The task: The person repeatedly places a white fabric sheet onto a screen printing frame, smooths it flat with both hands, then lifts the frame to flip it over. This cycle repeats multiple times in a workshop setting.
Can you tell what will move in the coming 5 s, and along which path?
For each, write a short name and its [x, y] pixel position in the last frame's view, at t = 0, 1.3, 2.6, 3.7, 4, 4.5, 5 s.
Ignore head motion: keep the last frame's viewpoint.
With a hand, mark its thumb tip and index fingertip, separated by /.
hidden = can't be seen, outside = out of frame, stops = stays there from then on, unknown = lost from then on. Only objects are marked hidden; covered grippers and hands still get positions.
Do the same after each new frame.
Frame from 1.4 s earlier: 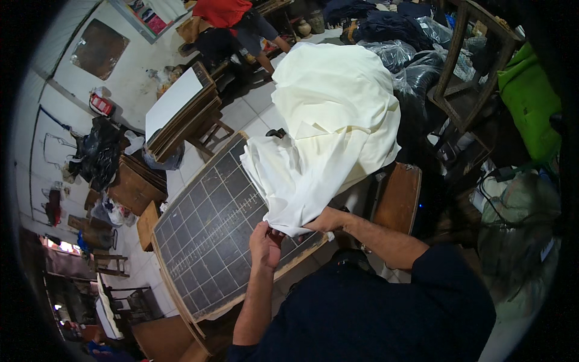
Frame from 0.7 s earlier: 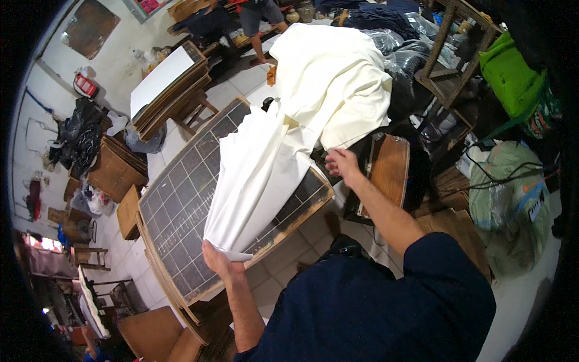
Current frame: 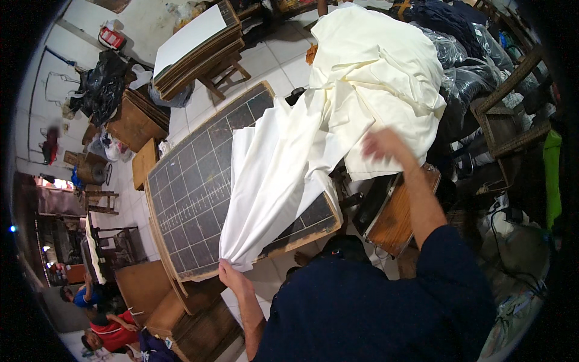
white fabric panel: [282, 167] [199, 316] [195, 183] [207, 164] [213, 165] [217, 172] [222, 178]
left hand: [219, 259]/[226, 253] [144, 326]/[147, 314] [138, 235]/[143, 230] [161, 210]/[169, 212] [167, 211]/[171, 216] [177, 230]/[182, 234] [178, 235]/[182, 240]
right hand: [371, 124]/[368, 135] [374, 244]/[371, 219] [289, 138]/[289, 131] [315, 126]/[316, 125] [308, 120]/[319, 119] [342, 138]/[346, 143] [339, 149]/[347, 153]

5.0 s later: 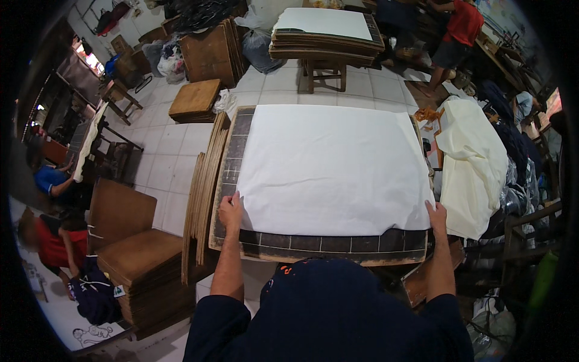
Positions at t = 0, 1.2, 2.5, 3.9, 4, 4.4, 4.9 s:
white fabric panel: [333, 167] [328, 178] [333, 187] [327, 182] [327, 184] [336, 189] [335, 193]
left hand: [234, 194]/[232, 200] [232, 233]/[230, 239] [230, 242]/[227, 246] [221, 251]/[221, 252] [226, 252]/[235, 250] [260, 251]/[268, 249] [308, 258]/[314, 257]
right hand: [430, 202]/[431, 207] [440, 227]/[436, 233] [436, 236]/[433, 241] [433, 239]/[427, 245] [436, 241]/[429, 246] [430, 247]/[428, 256] [395, 253]/[389, 255]

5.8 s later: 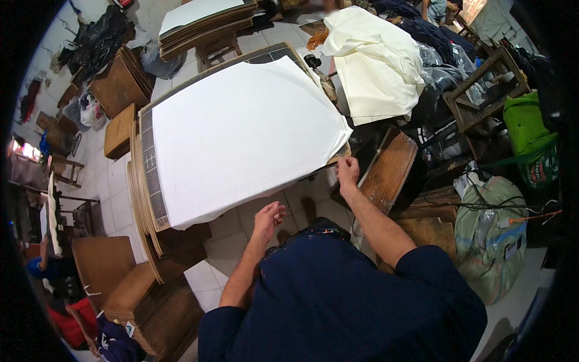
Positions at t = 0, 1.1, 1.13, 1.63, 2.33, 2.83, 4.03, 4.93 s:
white fabric panel: [244, 136] [249, 132] [249, 132] [246, 135] [252, 125] [247, 132] [244, 147] [243, 143]
left hand: [275, 204]/[278, 204] [237, 158]/[223, 149] [238, 151]/[220, 142] [273, 86]/[261, 74] [279, 84]/[265, 72] [261, 89]/[249, 76] [168, 112]/[155, 112] [180, 104]/[165, 100]
right hand: [336, 156]/[341, 158] [295, 70]/[298, 68] [291, 68]/[294, 65] [276, 70]/[280, 70] [297, 64]/[298, 65] [307, 67]/[308, 67] [314, 69]/[315, 69] [317, 70]/[317, 71]

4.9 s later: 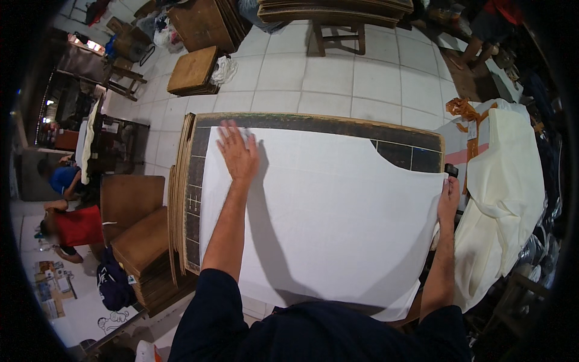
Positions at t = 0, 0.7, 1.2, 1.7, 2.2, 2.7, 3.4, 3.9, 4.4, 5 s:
left hand: [254, 137]/[235, 121] [238, 137]/[224, 125] [240, 129]/[236, 126] [271, 154]/[264, 132] [244, 144]/[229, 129] [233, 140]/[214, 129] [287, 230]/[270, 206] [256, 211]/[247, 192] [268, 246]/[251, 225] [252, 272]/[238, 254]
right hand: [445, 181]/[445, 179] [446, 181]/[445, 179] [445, 182]/[445, 180] [446, 183]/[444, 181] [444, 182]/[443, 180] [444, 182]/[443, 179] [390, 200]/[404, 175] [366, 234]/[385, 216] [373, 294]/[399, 292] [375, 306]/[396, 305]

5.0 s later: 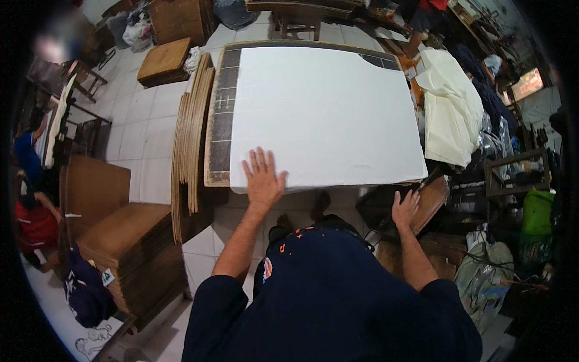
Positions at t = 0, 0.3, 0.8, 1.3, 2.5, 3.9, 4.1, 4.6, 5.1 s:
white fabric panel: [326, 116] [326, 116] [339, 123] [349, 115] [318, 119] stops
wooden board with dark gridded face: hidden hidden hidden hidden hidden [124, 132] [144, 133] [222, 45] [304, 55]
left hand: [285, 172]/[269, 152] [350, 204]/[356, 183] [384, 194]/[394, 183] [412, 169]/[421, 163] [372, 164]/[374, 145] [118, 216]/[114, 209] [121, 231]/[119, 223] [165, 175]/[182, 168] [180, 148]/[194, 145]
right hand: [397, 193]/[412, 190] [394, 201]/[386, 202] [416, 175]/[417, 179] [411, 174]/[409, 179] [375, 211]/[374, 213] [169, 98]/[167, 127] [213, 18]/[205, 34] [319, 92]/[312, 85] [477, 163]/[470, 149]

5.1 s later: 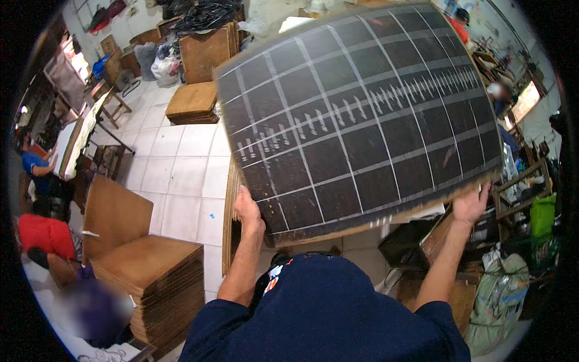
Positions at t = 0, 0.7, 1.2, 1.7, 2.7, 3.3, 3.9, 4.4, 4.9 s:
wooden board with dark gridded face: [362, 113] [366, 163] [358, 159] [364, 157] [376, 166] stops
cream-white fabric panel: [460, 144] [460, 144] [460, 144] [460, 144] [460, 144] [452, 162] [420, 104] [409, 101] [388, 100]
left hand: [241, 186]/[254, 185] [275, 178]/[272, 187] [265, 179]/[252, 175] [261, 181]/[250, 177] [433, 167]/[430, 151] [447, 133]/[445, 130] [422, 74]/[411, 70] [351, 82]/[344, 81] [311, 65]/[290, 58]
right hand: [486, 186]/[480, 177] [455, 211]/[447, 207] [432, 212]/[426, 215] [428, 216]/[423, 225] [477, 166]/[478, 163] [529, 140]/[530, 136] [529, 83]/[527, 80] [534, 57]/[536, 55] [530, 59]/[532, 55]

